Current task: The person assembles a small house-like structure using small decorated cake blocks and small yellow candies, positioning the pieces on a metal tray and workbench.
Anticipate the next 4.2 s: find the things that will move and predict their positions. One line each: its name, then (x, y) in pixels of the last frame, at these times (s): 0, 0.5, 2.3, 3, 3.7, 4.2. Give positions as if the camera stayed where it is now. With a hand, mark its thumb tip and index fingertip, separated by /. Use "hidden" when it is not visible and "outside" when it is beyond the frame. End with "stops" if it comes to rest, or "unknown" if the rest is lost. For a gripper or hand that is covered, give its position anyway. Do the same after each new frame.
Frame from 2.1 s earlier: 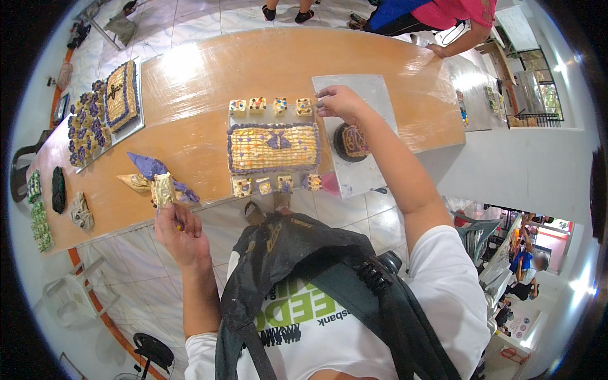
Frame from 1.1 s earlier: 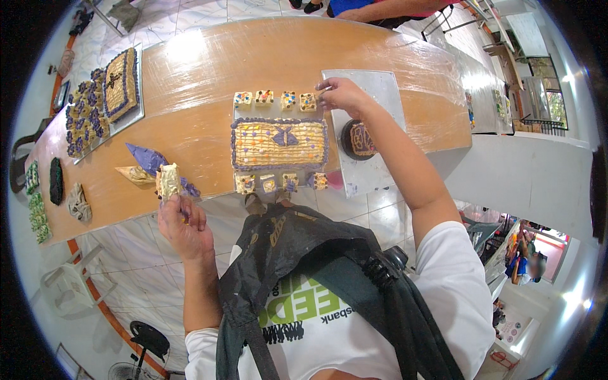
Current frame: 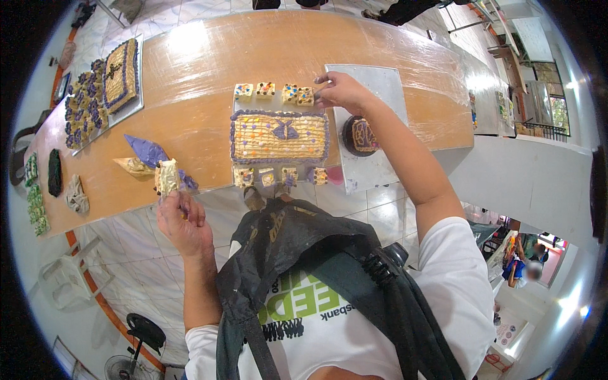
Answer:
yellow lattice-iced cake block with dark dots: (167, 177) (214, 151) (358, 75) (351, 81) (343, 85) (327, 95)
left hand: (170, 193)/(177, 202) (220, 167)/(210, 160) (345, 94)/(330, 81) (333, 104)/(328, 88) (316, 102)/(313, 85) (291, 98)/(286, 78)
right hand: (320, 94)/(317, 84) (321, 96)/(315, 82) (355, 76)/(348, 77) (349, 81)/(339, 80) (344, 86)/(334, 86) (332, 91)/(325, 91)

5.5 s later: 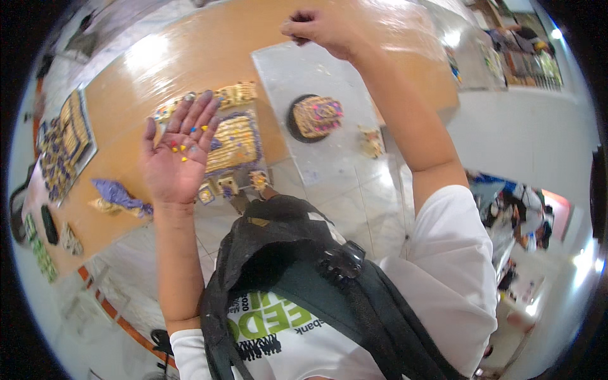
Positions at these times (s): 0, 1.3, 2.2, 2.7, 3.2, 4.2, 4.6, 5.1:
handful of small colored candies: (187, 144) (208, 81) (200, 101) (205, 99) (229, 99) (190, 116) (189, 117) (246, 141)
left hand: (154, 117)/(194, 96) (193, 46)/(223, 39) (184, 65)/(213, 62) (173, 67)/(221, 61) (201, 54)/(245, 58) (163, 89)/(195, 78) (163, 89)/(194, 77) (223, 98)/(260, 91)
right hand: (286, 33)/(286, 32) (256, 65)/(250, 67) (235, 67)/(244, 77) (222, 79)/(222, 68) (227, 83)/(224, 67) (258, 82)/(253, 75) (251, 81)/(251, 71) (310, 91)/(308, 76)

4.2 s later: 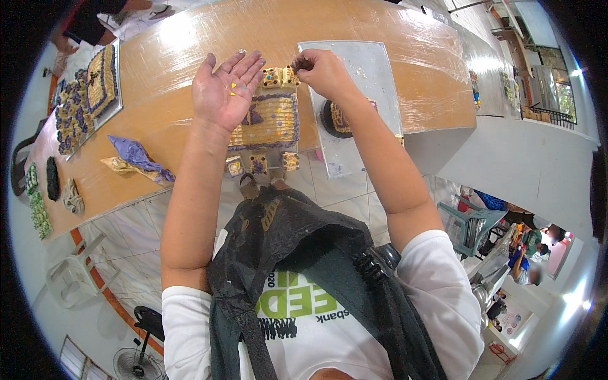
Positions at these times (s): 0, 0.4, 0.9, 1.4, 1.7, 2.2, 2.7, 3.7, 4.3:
handful of small colored candies: (233, 88) (233, 89) (288, 121) (300, 184) (266, 192) (267, 181) (353, 178) hidden hidden
left hand: (214, 56)/(244, 54) (214, 56)/(244, 53) (274, 76)/(309, 78) (297, 144)/(326, 150) (249, 154)/(281, 149) (249, 143)/(281, 137) (341, 134)/(379, 145) (371, 138)/(378, 136) (366, 142)/(374, 140)
right hand: (302, 71)/(298, 64) (296, 69)/(297, 60) (358, 86)/(356, 73) (320, 69)/(320, 60) (292, 64)/(290, 56) (296, 54)/(297, 47) (380, 183)/(381, 167) (397, 153)/(396, 147) (402, 153)/(401, 146)

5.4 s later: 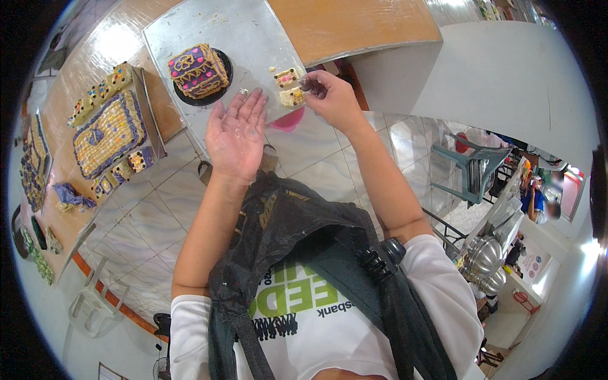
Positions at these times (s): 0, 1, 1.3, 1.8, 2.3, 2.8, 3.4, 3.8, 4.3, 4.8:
left hand: (219, 102)/(247, 91) (211, 104)/(250, 89) (214, 105)/(260, 94) (216, 106)/(277, 90) (226, 106)/(285, 92) (235, 104)/(280, 88) (205, 114)/(254, 94) unknown
right hand: (307, 94)/(306, 81) (326, 82)/(329, 74) (343, 88)/(338, 84) (276, 124)/(279, 108) (276, 124)/(279, 110) (316, 103)/(318, 92) (306, 98)/(309, 90) (306, 97)/(310, 90) (308, 93)/(311, 90) (322, 90)/(314, 85)

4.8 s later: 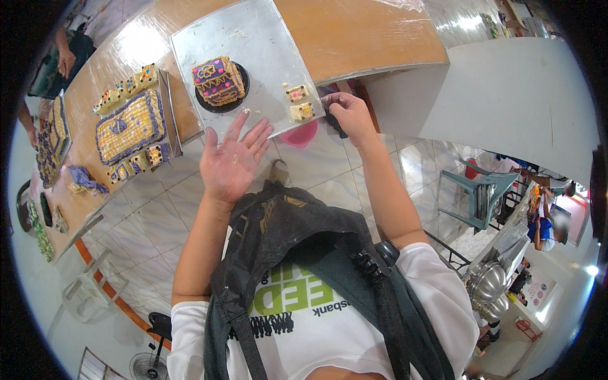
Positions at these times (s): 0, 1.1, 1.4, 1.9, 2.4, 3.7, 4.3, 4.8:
left hand: (207, 126)/(249, 111) (241, 133)/(255, 129) (208, 161)/(216, 156) (132, 205)/(138, 201) (103, 205)/(108, 200) (103, 208)/(109, 201) (118, 191)/(114, 185) (106, 187)/(101, 180)
right hand: (331, 108)/(324, 103) (341, 114)/(343, 96) (338, 118)/(336, 101) (234, 155)/(230, 141) (223, 172)/(223, 155) (296, 120)/(327, 114) (226, 159)/(228, 148) (194, 163)/(200, 145)

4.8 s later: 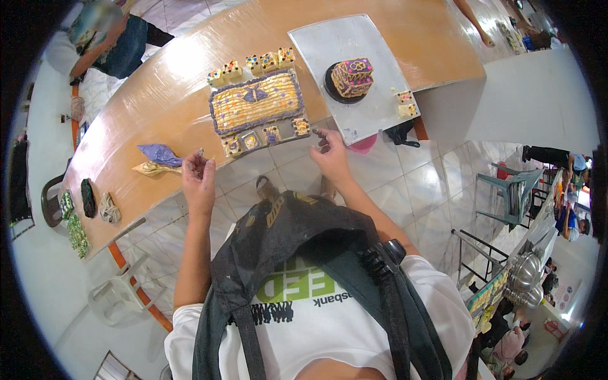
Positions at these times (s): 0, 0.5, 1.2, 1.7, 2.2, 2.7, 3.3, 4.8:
left hand: (210, 161)/(202, 154) (226, 163)/(213, 149) (237, 167)/(221, 144) (242, 162)/(221, 137) (238, 164)/(216, 139) (240, 166)/(218, 140) (240, 167)/(218, 142) (376, 101)/(374, 103)
right hand: (312, 147)/(318, 131) (293, 170)/(297, 145) (275, 180)/(280, 151) (259, 182)/(269, 146) (258, 182)/(266, 145) (281, 174)/(293, 145) (273, 168)/(285, 135) (416, 104)/(411, 91)

